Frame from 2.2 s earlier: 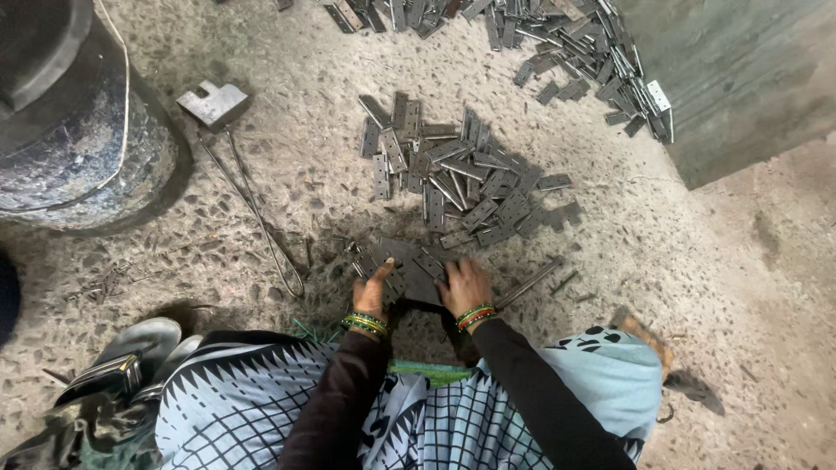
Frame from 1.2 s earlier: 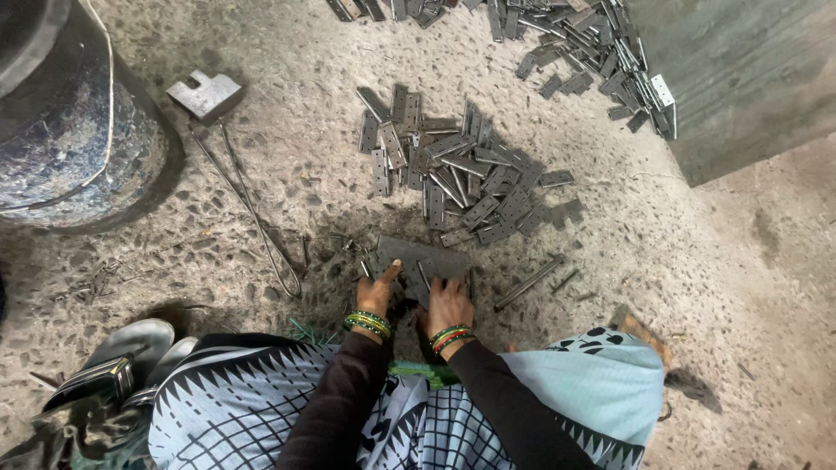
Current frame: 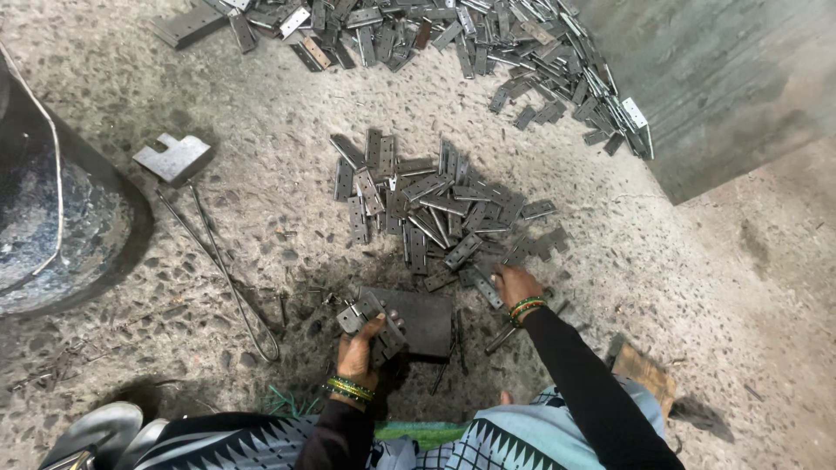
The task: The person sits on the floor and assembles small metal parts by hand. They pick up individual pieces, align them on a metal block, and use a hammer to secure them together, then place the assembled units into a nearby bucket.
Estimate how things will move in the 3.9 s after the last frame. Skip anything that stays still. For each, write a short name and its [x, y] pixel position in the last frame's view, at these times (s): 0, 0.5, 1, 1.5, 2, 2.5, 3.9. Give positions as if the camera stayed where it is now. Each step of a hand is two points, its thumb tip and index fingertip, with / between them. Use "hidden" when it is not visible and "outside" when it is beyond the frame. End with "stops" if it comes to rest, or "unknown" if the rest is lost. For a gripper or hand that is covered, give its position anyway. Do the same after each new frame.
stack of metal hinges: [370, 322] [366, 328] [369, 330] [360, 335] [357, 334] [354, 339] [369, 338]
steel hinge: [485, 287] [481, 299] [481, 299] [469, 291] [484, 269] [415, 315] [407, 321]
right hand: [498, 280]/[496, 268] [435, 327]/[411, 303] [426, 330]/[434, 317] [442, 310]/[450, 297] [487, 279]/[489, 271] [427, 345]/[433, 319] [422, 331]/[428, 326]

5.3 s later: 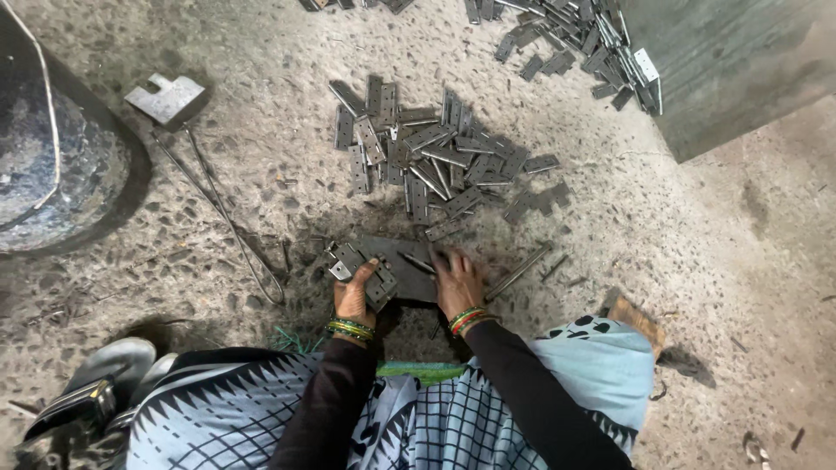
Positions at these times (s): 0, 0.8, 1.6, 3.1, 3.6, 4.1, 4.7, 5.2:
steel hinge: hidden hidden hidden [465, 202] [464, 196] [474, 185] [405, 273] [425, 270]
left hand: [374, 264]/[370, 258] [399, 269]/[389, 262] [380, 266]/[379, 258] [377, 264]/[374, 268] [368, 260]/[370, 251] [369, 256]/[358, 251] stops
right hand: [438, 266]/[424, 240] [420, 274]/[416, 270] [421, 262]/[421, 259] [427, 270]/[429, 255] [456, 218]/[449, 195] [476, 199]/[487, 178] [418, 281]/[423, 259] [427, 268]/[432, 257]

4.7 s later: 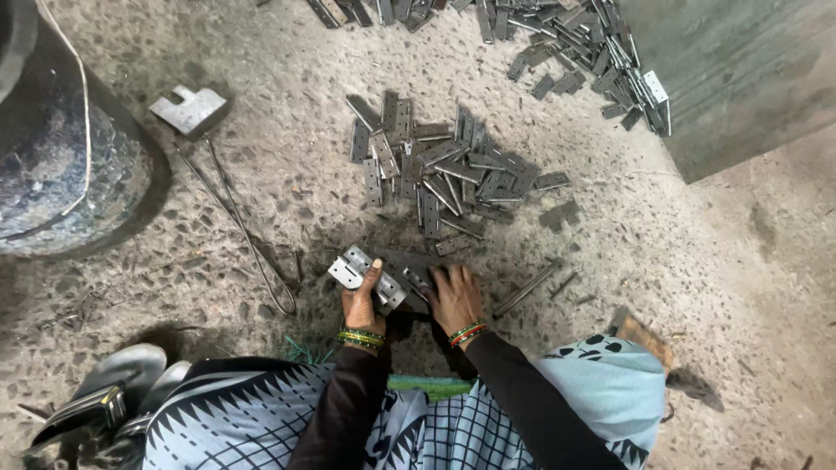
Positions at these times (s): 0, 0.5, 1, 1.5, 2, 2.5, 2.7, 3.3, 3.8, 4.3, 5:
stack of metal hinges: [367, 278] [371, 280] [384, 276] [384, 276] [395, 262] [417, 268] [416, 265] [421, 266] [418, 268] stops
small metal hammer: [528, 287] [528, 287] [528, 287] [528, 287] [547, 271] [528, 259] [525, 198] [464, 239] [435, 253] [414, 269] [440, 224]
steel hinge: [418, 282] [438, 279] [422, 272] [422, 263] hidden hidden hidden hidden hidden hidden hidden
left hand: [378, 265]/[369, 262] [384, 266]/[375, 263] [411, 275]/[399, 264] [402, 273]/[393, 258] [422, 272]/[402, 252] [433, 280]/[423, 253] stops
right hand: [430, 291]/[436, 268] [440, 278]/[445, 267] [430, 281]/[437, 272] [435, 259]/[435, 267] [509, 269]/[525, 270] [522, 271]/[511, 280] [525, 255]/[508, 260] [477, 283]/[472, 277] [474, 281]/[469, 293] [437, 294]/[446, 305] [469, 284]/[467, 298]

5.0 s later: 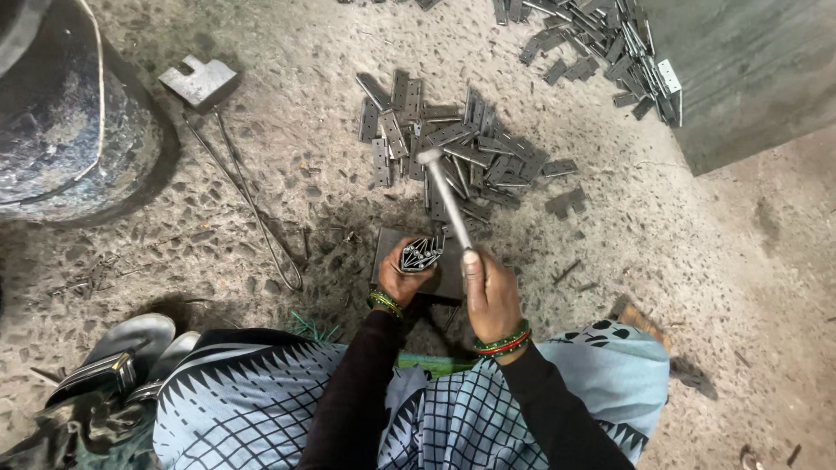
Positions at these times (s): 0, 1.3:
small metal hammer: [448, 202] [407, 259]
right hand: [473, 264]/[468, 279] [429, 282]/[436, 295]

